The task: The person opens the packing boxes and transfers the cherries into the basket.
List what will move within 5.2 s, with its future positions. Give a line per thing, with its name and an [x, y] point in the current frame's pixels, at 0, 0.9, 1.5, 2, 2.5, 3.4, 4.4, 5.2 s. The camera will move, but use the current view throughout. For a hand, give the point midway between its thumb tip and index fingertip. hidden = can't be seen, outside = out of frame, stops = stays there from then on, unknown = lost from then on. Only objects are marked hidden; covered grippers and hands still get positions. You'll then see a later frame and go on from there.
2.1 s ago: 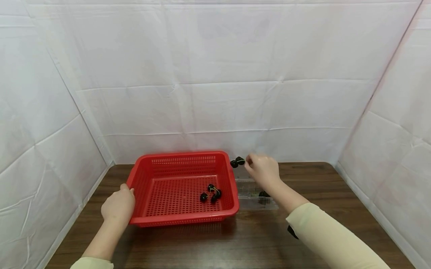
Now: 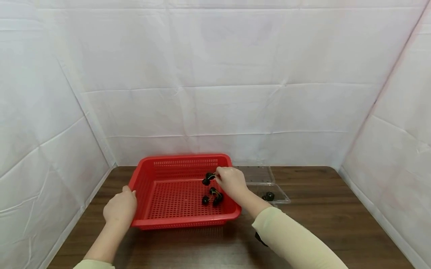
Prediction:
pair of dark cherries with stems: [209, 179] [208, 186] stops
right hand: [219, 174] [216, 179] [213, 181] [214, 181] [222, 179] [240, 183] [262, 186] [274, 190]

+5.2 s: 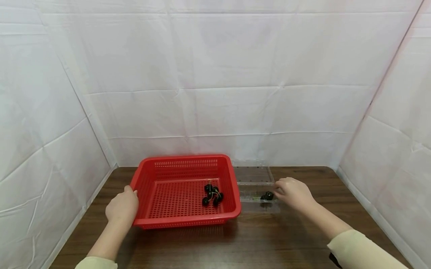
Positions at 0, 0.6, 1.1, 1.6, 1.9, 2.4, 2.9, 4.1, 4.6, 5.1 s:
pair of dark cherries with stems: [267, 197] [267, 197] [267, 197] [264, 205] [262, 206] [263, 205] [263, 205] [261, 196] [262, 190] [259, 186]
right hand: [273, 190] [272, 196] [269, 201] [263, 203] [262, 204] [263, 205] [262, 204] [262, 192] [263, 186] [261, 178]

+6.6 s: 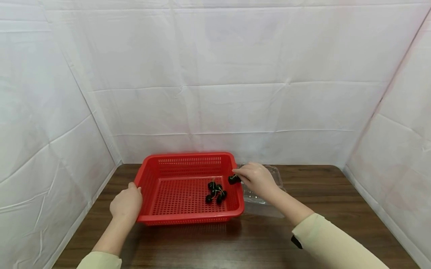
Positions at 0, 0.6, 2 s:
pair of dark cherries with stems: [234, 179] [224, 180] [223, 175]
right hand: [236, 172] [229, 175] [226, 168]

